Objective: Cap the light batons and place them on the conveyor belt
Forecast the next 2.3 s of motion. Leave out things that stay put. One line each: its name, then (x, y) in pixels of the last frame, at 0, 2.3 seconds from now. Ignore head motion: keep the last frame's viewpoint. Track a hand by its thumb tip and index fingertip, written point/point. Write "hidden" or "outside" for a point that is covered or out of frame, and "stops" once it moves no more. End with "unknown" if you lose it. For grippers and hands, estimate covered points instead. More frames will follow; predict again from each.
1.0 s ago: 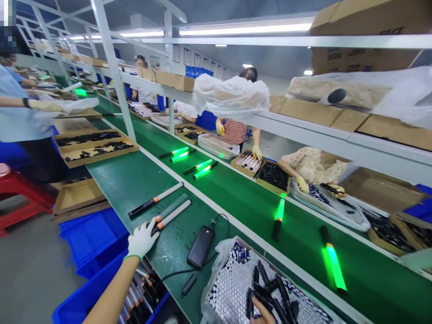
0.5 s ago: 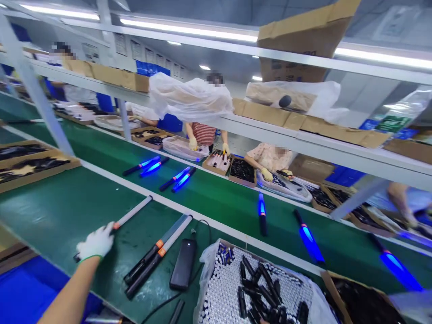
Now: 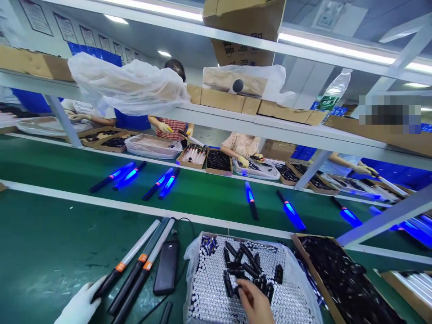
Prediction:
right hand: (237, 284)/(233, 281) (209, 248)/(203, 247)

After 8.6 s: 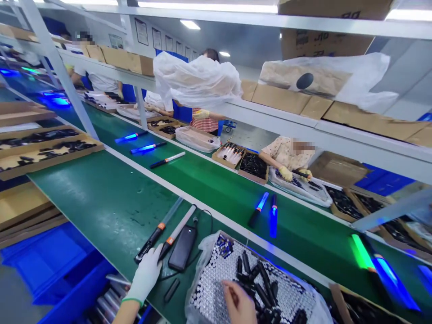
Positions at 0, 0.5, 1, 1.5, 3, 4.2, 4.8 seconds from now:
frosted light baton with black handle: (170, 241) (167, 246) (196, 244) (216, 244) (211, 236) (218, 238) (215, 242)
left hand: (158, 260)/(163, 246) (166, 269)/(162, 253) (188, 270)/(197, 258) (210, 290)/(214, 271) (207, 259)/(208, 253) (208, 271)/(208, 257) (212, 274)/(205, 256)

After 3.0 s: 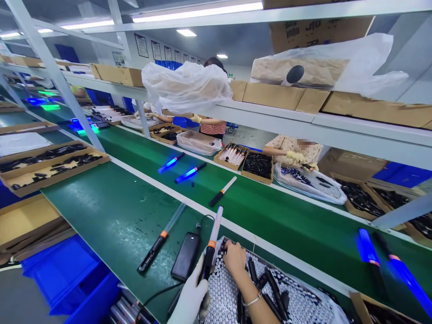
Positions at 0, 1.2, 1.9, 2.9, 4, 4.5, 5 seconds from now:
frosted light baton with black handle: (212, 244) (217, 247) (216, 250) (216, 240) hidden (280, 257) (296, 263)
left hand: (207, 269)/(210, 262) (207, 283)/(208, 267) (212, 286)/(207, 266) (207, 263)/(209, 252) unknown
right hand: (229, 252)/(225, 247) (222, 283)/(220, 274) (239, 266)/(236, 258) (223, 257)/(222, 254) (244, 289)/(244, 277) outside/(399, 323) outside/(402, 322)

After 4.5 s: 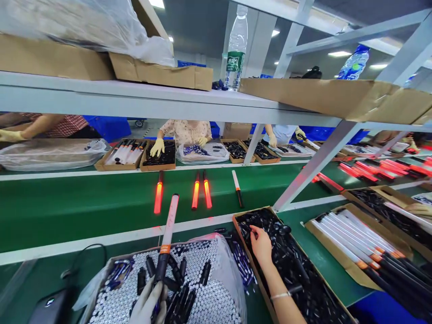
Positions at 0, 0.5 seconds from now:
left hand: (162, 286)/(157, 279) (168, 278)/(167, 274)

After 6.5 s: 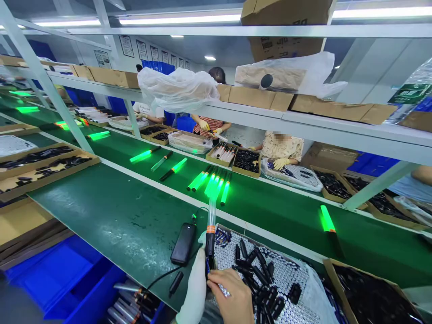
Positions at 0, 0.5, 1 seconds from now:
clear light baton with black handle: (211, 230) (204, 235) (202, 233)
left hand: (214, 256)/(216, 249) (206, 263)/(203, 246) (199, 261)/(195, 243)
right hand: (210, 280)/(206, 277) (221, 253)/(218, 254) (224, 232)/(224, 234)

